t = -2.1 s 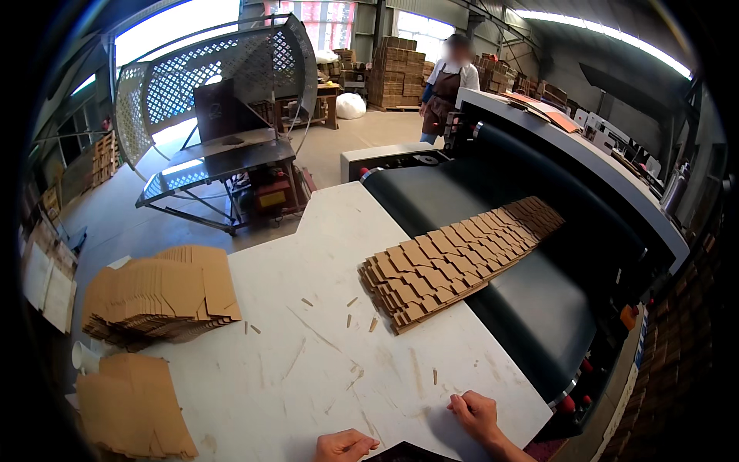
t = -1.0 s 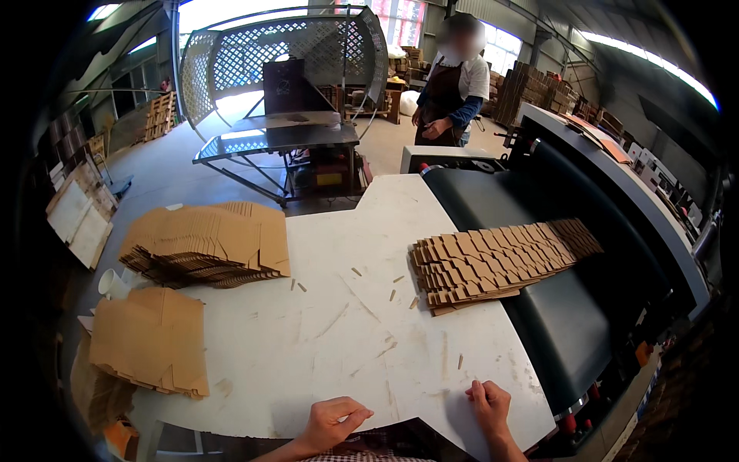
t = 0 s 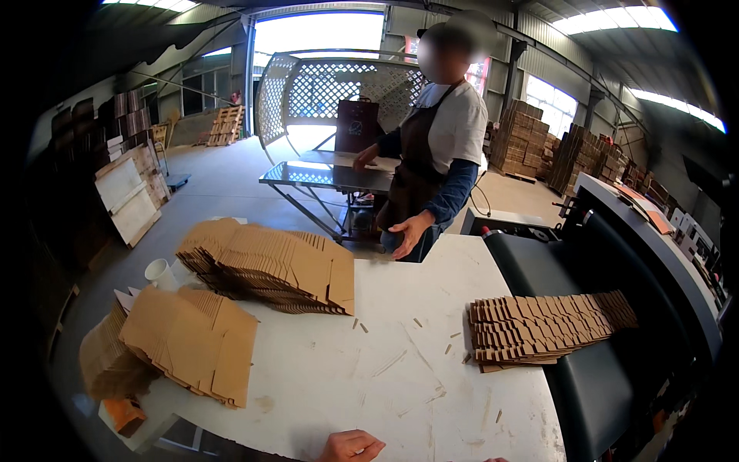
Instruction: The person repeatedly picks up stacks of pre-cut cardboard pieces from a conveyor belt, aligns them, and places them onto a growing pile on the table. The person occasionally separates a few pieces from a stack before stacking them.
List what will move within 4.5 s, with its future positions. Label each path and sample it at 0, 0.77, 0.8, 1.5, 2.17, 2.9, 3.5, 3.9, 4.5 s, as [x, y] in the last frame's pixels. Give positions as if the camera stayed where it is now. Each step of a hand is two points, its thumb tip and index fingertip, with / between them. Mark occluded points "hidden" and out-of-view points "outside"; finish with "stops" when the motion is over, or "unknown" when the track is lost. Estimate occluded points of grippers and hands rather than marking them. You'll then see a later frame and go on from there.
left hand: [378, 446]/[376, 448] [391, 453]/[388, 451] [391, 454]/[388, 451] [401, 449]/[390, 453] [376, 457]/[370, 457] [380, 458]/[373, 460] outside/[398, 461] outside [404, 431]/[412, 409]
right hand: outside [425, 413]/[429, 426] [422, 410]/[427, 422] [414, 380]/[418, 387] [434, 366]/[434, 368] [435, 360]/[434, 358] [446, 373]/[445, 369] [441, 424]/[441, 421] outside

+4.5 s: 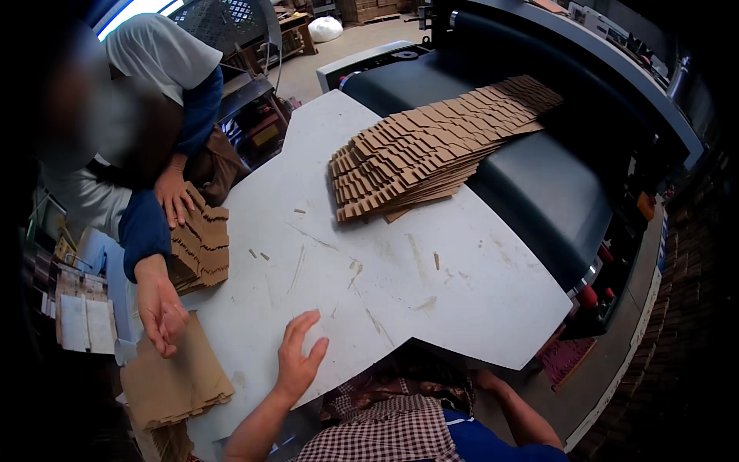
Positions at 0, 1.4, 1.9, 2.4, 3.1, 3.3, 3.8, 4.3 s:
stack of die-cut cardboard blanks: [410, 162] [417, 164] [414, 169] [411, 173] [319, 275] [337, 306] [339, 275] [343, 287]
left hand: [324, 341]/[317, 317] [350, 184]/[352, 184] [356, 178]/[365, 180] [371, 191]/[380, 186] [319, 345]/[275, 302] [342, 379]/[284, 332] [206, 224]/[295, 188] [262, 203]/[371, 213]
right hand: [461, 382]/[462, 376] [512, 116]/[513, 117] [453, 117]/[479, 122] [443, 113]/[456, 126] [319, 158]/[319, 165] [350, 213]/[340, 208] [409, 232]/[388, 232] [390, 289]/[391, 269]

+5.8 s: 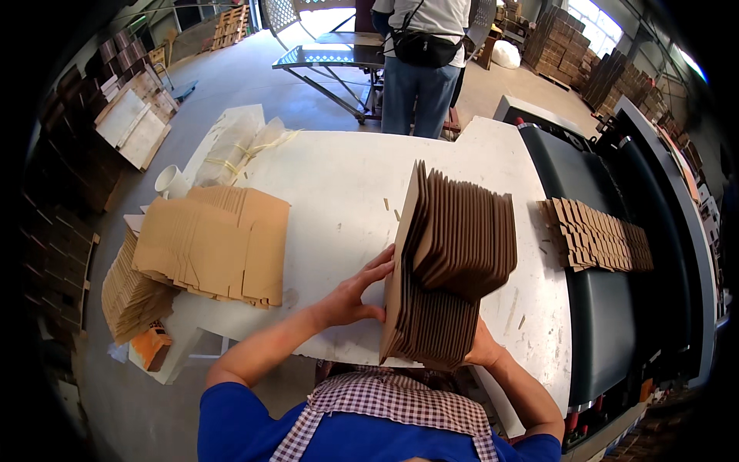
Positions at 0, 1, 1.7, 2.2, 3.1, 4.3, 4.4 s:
stack of die-cut cardboard blanks: [445, 263] [269, 246] [261, 245] [293, 227] [265, 142] [276, 139] [276, 139]
fanned pile of cardboard blanks: [216, 245] [178, 237] [203, 235] [252, 226] [217, 145] hidden hidden
left hand: [387, 321]/[395, 265] [209, 233]/[200, 215] [162, 205]/[170, 194] [213, 209]/[238, 210] [188, 131]/[201, 140] [446, 302]/[454, 293] [457, 348]/[466, 339]
right hand: [437, 369]/[453, 285] [322, 220]/[324, 237] [316, 237]/[324, 240] [351, 239]/[348, 230] [308, 141]/[325, 141] [480, 319]/[478, 328] [503, 345]/[495, 359]

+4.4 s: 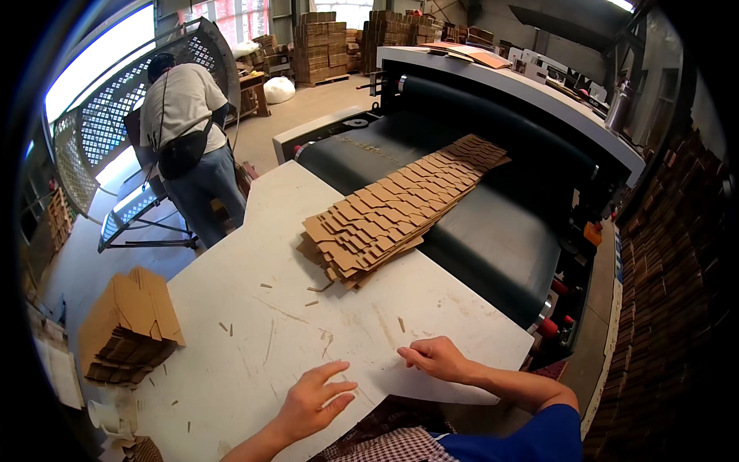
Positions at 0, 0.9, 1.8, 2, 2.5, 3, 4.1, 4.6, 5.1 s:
left hand: [352, 399]/[352, 387] [377, 405]/[386, 408] [386, 400]/[395, 403] [391, 399]/[400, 402] [399, 398]/[408, 401] [398, 399]/[408, 401] [405, 392]/[413, 395] stops
right hand: [401, 354]/[410, 365] [437, 358]/[445, 367] [443, 354]/[456, 363] [448, 353]/[460, 361] [456, 350]/[469, 358] [455, 348]/[469, 357] [462, 342]/[472, 352] stops

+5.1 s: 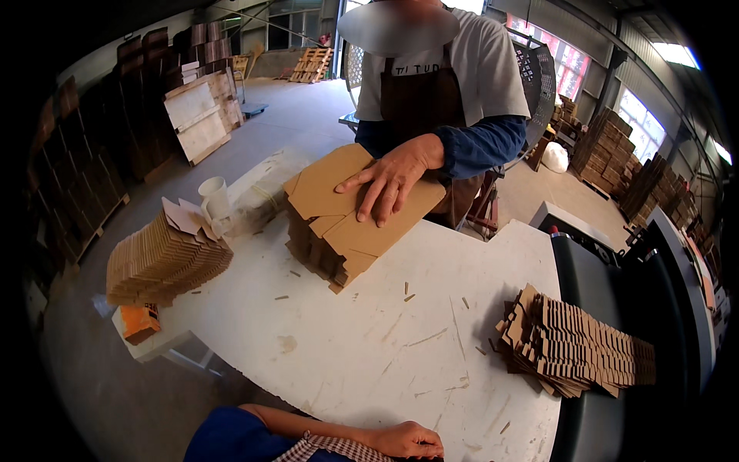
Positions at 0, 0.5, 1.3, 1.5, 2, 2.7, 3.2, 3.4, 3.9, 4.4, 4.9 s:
stack of die-cut cardboard blanks: [562, 344] [562, 344] [560, 346] [556, 345] [545, 344] [546, 343] [543, 340] [533, 359] [495, 403] [507, 401] [503, 407]
left hand: [438, 451]/[438, 457] [427, 450]/[430, 455] [505, 294]/[494, 298] [503, 294]/[486, 297] [512, 296]/[511, 304] [525, 322]/[521, 321] [520, 335]/[523, 311] [478, 394]/[499, 344] [448, 338]/[475, 317] [512, 325]/[527, 357] [527, 372]/[532, 340]
right hand: outside outside [594, 359]/[604, 359] [591, 359]/[597, 362] [600, 342]/[597, 360] [588, 330]/[585, 342] [594, 330]/[588, 331] [583, 348]/[575, 331] [539, 409]/[543, 381] [540, 430]/[530, 397] [523, 436]/[547, 399]

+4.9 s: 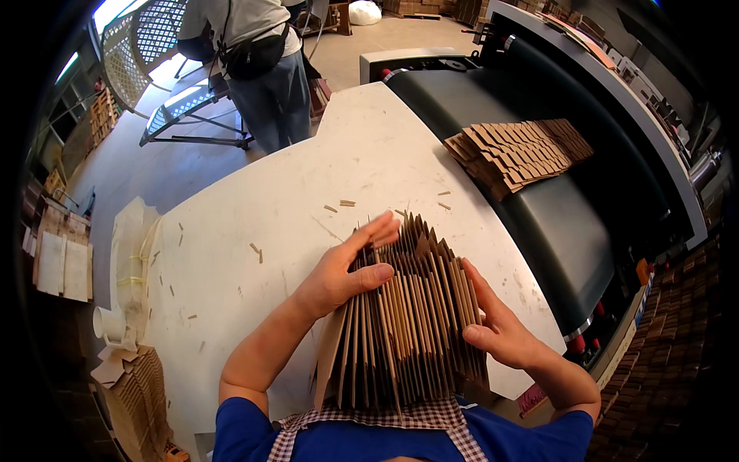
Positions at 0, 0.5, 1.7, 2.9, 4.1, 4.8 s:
stack of die-cut cardboard blanks: [404, 323] [415, 317] [530, 271] [558, 241] [545, 261] [539, 262]
small bundle of cardboard blanks: hidden [365, 354] [463, 331] [386, 279] [309, 318] [308, 316]
left hand: [393, 277]/[394, 218] [404, 279]/[399, 201] [478, 276]/[458, 285] [303, 184]/[323, 223] [362, 298]/[288, 303] [361, 325]/[298, 310]
right hand: [458, 333]/[464, 262] [420, 341]/[446, 233] [526, 296]/[506, 256] [570, 257]/[562, 231] [577, 256]/[569, 230] [578, 257]/[568, 233]

